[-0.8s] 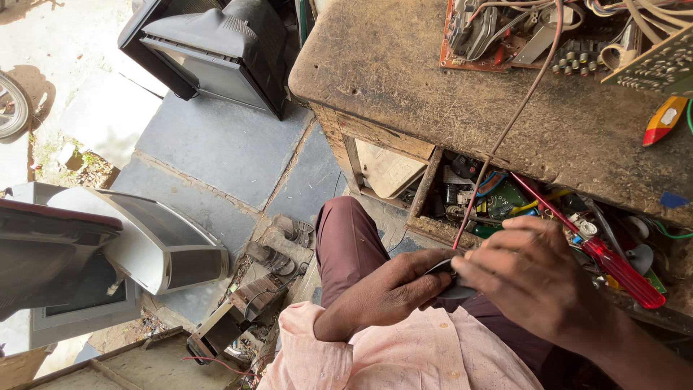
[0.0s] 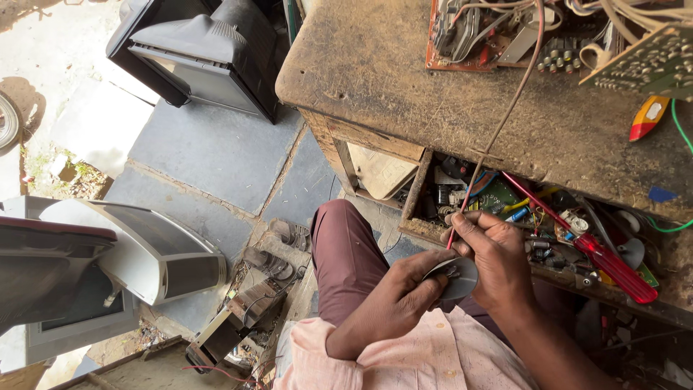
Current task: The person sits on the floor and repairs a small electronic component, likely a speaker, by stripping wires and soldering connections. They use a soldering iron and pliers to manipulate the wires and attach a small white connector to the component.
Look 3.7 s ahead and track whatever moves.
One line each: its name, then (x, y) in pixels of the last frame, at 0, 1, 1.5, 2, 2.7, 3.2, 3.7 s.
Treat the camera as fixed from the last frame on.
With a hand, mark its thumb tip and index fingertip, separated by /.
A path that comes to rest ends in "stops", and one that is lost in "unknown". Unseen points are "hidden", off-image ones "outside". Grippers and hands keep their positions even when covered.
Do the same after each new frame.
grey rubber anode cap with red lead: (455, 278) (446, 272) (442, 274) (428, 271) (425, 265) (421, 264) (446, 253)
left hand: (441, 283)/(464, 262) (430, 264)/(456, 269) (422, 264)/(439, 264) (422, 256)/(438, 267) (425, 241)/(433, 265) (422, 237)/(432, 264) (437, 260)/(453, 245)
right hand: (458, 216)/(451, 221) (465, 211)/(460, 216) (487, 259)/(477, 243) (457, 263)/(444, 244) (468, 263)/(449, 242) (453, 262)/(441, 243) (465, 250)/(457, 234)

